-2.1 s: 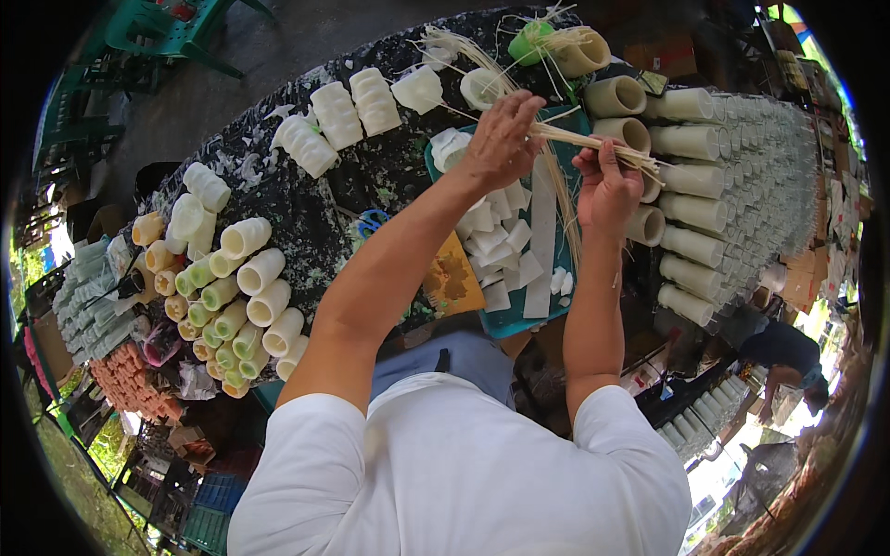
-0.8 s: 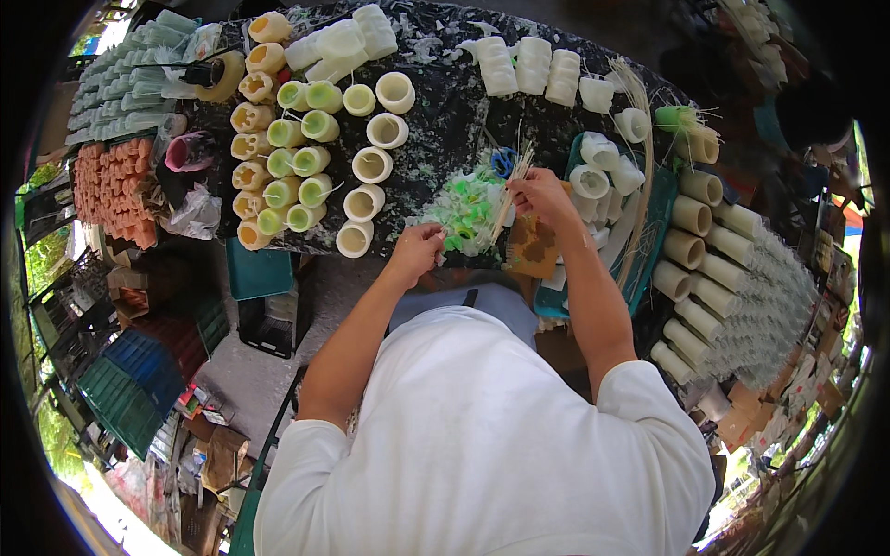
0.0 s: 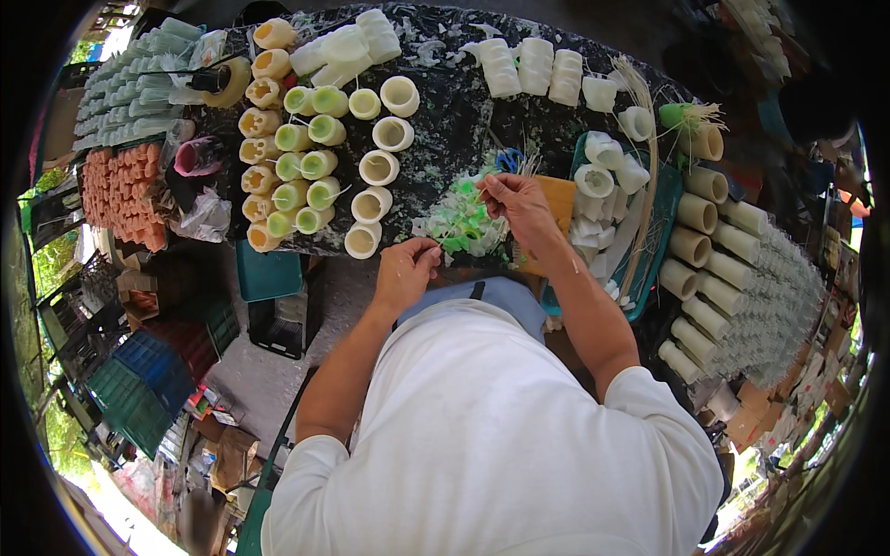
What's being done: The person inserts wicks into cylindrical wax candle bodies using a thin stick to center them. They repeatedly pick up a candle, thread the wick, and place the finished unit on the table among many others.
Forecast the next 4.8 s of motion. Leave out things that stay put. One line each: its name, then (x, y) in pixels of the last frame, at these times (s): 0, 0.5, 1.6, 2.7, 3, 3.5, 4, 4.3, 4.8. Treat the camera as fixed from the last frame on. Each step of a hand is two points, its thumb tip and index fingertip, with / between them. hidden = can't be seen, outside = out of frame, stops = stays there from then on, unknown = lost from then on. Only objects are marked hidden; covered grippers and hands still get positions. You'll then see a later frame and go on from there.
white carved hollow candle: (499, 67) (499, 67) (500, 132) (457, 218) (459, 229) stops
thin white wick: (470, 206) (473, 172) (541, 126) (499, 206) (490, 227) (482, 229) (472, 223) (469, 223) (464, 227)
left hand: (435, 250)/(438, 250) (441, 238)/(443, 224) (484, 152)/(482, 124) (474, 224)/(465, 207) (470, 229)/(468, 213) (464, 234)/(462, 218) (463, 229)/(457, 212) (462, 230)/(457, 211) (470, 237)/(462, 209)
right hand: (484, 179)/(480, 188) (468, 183)/(458, 191) (498, 152)/(511, 116) (526, 219)/(509, 202) (532, 244)/(509, 227) (503, 245)/(499, 230) (489, 244)/(486, 233) (483, 242)/(483, 235) (479, 241)/(474, 236)

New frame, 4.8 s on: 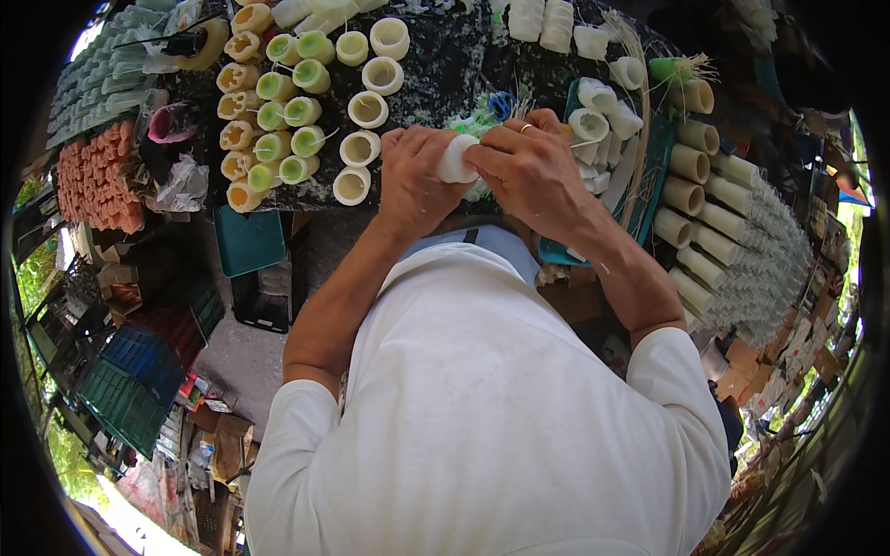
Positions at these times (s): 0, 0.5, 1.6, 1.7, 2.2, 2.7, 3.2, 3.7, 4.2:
white carved hollow candle: (456, 158) (467, 155) (474, 153) (469, 158) (465, 112) (467, 126) (505, 120) (495, 137) (479, 97)
thin white wick: (467, 157) hidden (487, 113) (498, 70) (422, 61) (420, 93) (466, 62) (538, 161) hidden
left hand: (471, 172)/(463, 140) (480, 172)/(471, 134) (498, 152)/(469, 127) (473, 119)/(451, 112) (435, 81)/(468, 83) (436, 99)/(467, 101) (478, 93)/(475, 88) (470, 115)/(463, 106) (449, 93)/(455, 89)
right hand: (484, 171)/(479, 165) (500, 163)/(494, 158) (516, 130)/(510, 100) (550, 105)/(565, 79) (489, 127)/(481, 109) (470, 132)/(472, 117) (513, 151)/(514, 133) (550, 157)/(545, 158) (467, 126)/(486, 73)

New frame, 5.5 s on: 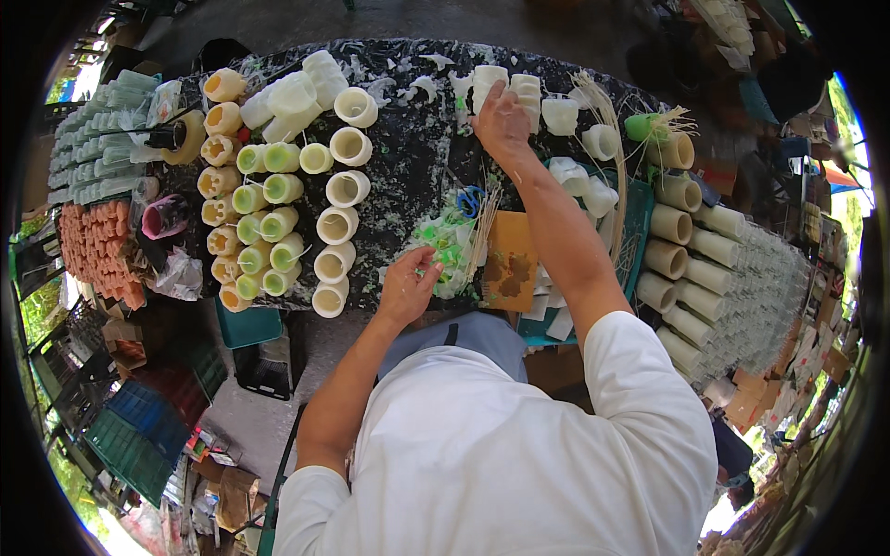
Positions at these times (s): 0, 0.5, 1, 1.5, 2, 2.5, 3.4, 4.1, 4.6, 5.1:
white carved hollow candle: (488, 86) (481, 172) (464, 138) (479, 144) (567, 116) (515, 175) (400, 301) (390, 320) (390, 325) (399, 317)
left hand: (440, 266)/(433, 251) (472, 131)/(473, 122) (443, 98)/(468, 112) (455, 114)/(476, 130) (447, 85)/(474, 110) (479, 124)/(476, 143) (428, 310)/(411, 287) (421, 328)/(395, 299) (418, 331)/(393, 304) (429, 328)/(401, 297)
right hand: (478, 111)/(500, 86) (486, 181)/(481, 174) (585, 152)/(635, 82) (475, 176)/(484, 132) (558, 150)/(570, 129) (521, 193)/(519, 183) (456, 129)/(454, 115) (442, 152)/(437, 131) (382, 109)/(375, 79) (420, 122)/(421, 99)

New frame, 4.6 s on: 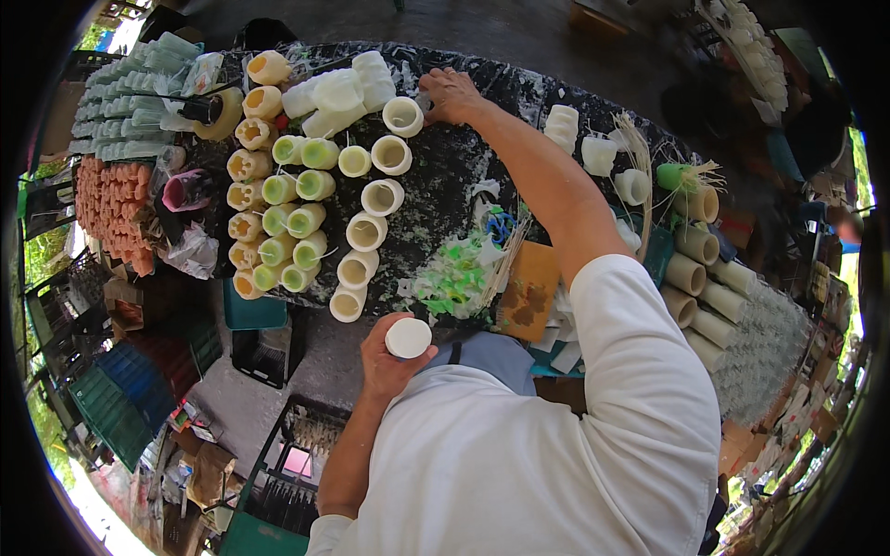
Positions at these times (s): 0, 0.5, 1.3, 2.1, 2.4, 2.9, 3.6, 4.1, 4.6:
white carved hollow candle: (407, 339) (418, 334) (417, 333) (418, 330) (422, 333) (422, 337) (427, 334) (436, 323) (428, 335)
flat yellow-orange board: (530, 291) (530, 291) (530, 291) (530, 291) (530, 291) (530, 291) (530, 291) (531, 292) (476, 66)
left hand: (432, 348)/(412, 318) (443, 346)/(421, 312) (441, 345)/(418, 311) (442, 341)/(419, 308) (446, 346)/(424, 310) (444, 349)/(424, 315) (449, 343)/(430, 309) (457, 340)/(441, 299) (448, 352)/(433, 316)
right hand: (425, 120)/(421, 88) (461, 140)/(465, 116) (455, 97)/(462, 81) (486, 166)/(498, 158) (490, 140)/(502, 133) (488, 119)/(484, 109) (451, 211)/(450, 193) (537, 287)/(566, 267) (492, 85)/(484, 68)

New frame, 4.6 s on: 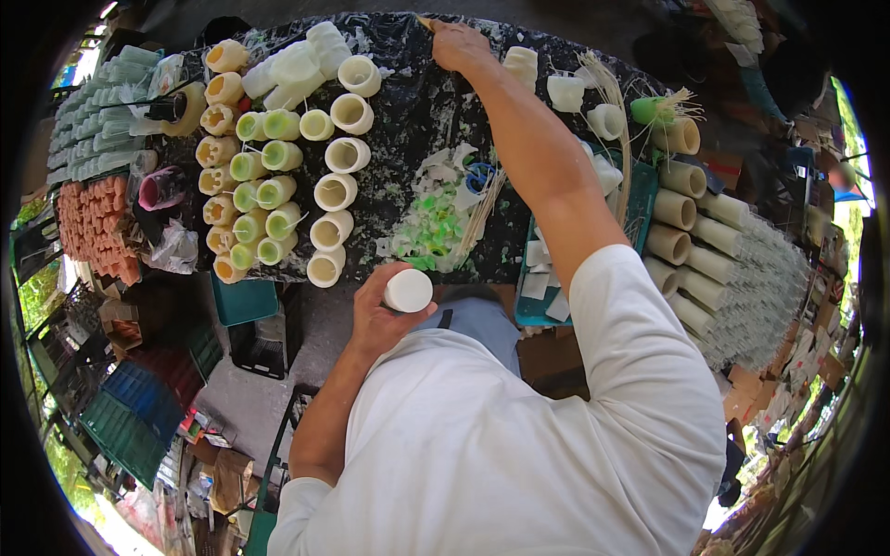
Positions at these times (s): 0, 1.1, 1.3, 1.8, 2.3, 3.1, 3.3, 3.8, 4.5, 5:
white carved hollow candle: (409, 291) (396, 296) (391, 300) (391, 300) (395, 295) (407, 286) (408, 274) (425, 259) (406, 278) (406, 274)
flat yellow-orange board: (427, 24) (425, 55) (430, 174) (451, 184) (453, 192) (463, 116) (498, 182) (512, 240) stops
thin white wick: hidden hidden hidden hidden hidden hidden hidden hidden (442, 196) (472, 171)
left hand: (433, 306)/(411, 270) (421, 307)/(396, 275) (416, 311)/(389, 281) (413, 308)/(390, 278) (421, 304)/(393, 271) (428, 299)/(410, 263) (433, 291)/(411, 249) (440, 266)/(434, 244) (421, 289)/(411, 269) (427, 290)/(414, 254)
right hand: (446, 41)/(437, 26) (445, 71)/(435, 55) (443, 170)/(425, 157) (442, 178)/(419, 165) (441, 194)/(418, 183) (466, 140)/(465, 127) (500, 198)/(496, 169) (517, 232)/(533, 211) (437, 195)/(442, 192) (461, 184)/(456, 181)

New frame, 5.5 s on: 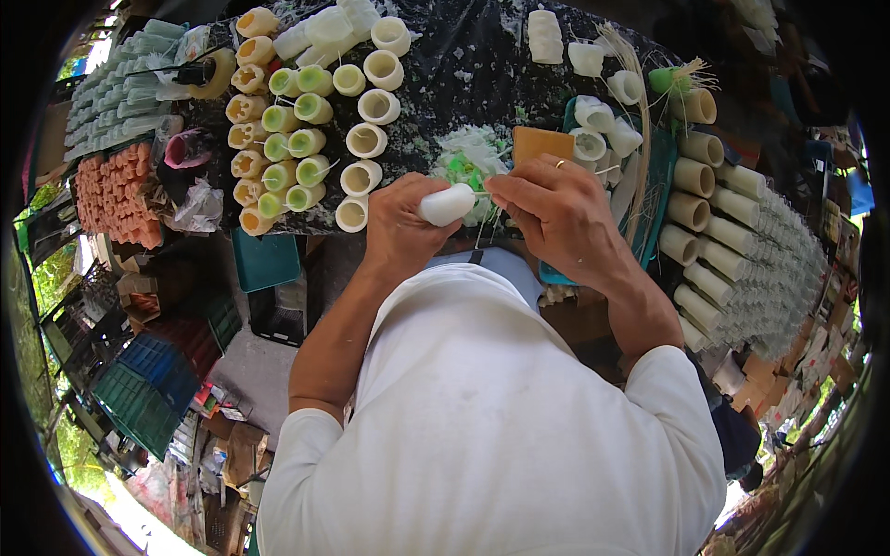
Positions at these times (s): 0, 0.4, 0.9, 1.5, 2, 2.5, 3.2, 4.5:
white carved hollow candle: (446, 204) (448, 209) (449, 213) (453, 216) (452, 218) (428, 163) (489, 144) (493, 137)
thin white wick: (484, 193) (470, 203) (564, 168) (464, 217) (553, 177) (425, 124) (425, 77) (428, 85)
left hand: (459, 214)/(454, 193) (459, 216)/(452, 196) (463, 225)/(452, 197) (459, 231)/(450, 191) (463, 228)/(453, 186) (395, 132)/(430, 135) (448, 113)/(461, 116) (464, 127)/(450, 96)
right hand: (504, 204)/(494, 185) (488, 216)/(487, 205) (483, 226)/(484, 218) (495, 225)/(487, 220) (479, 226)/(472, 220) (477, 195)/(484, 176) (481, 166)/(490, 148) (521, 172)/(515, 150)

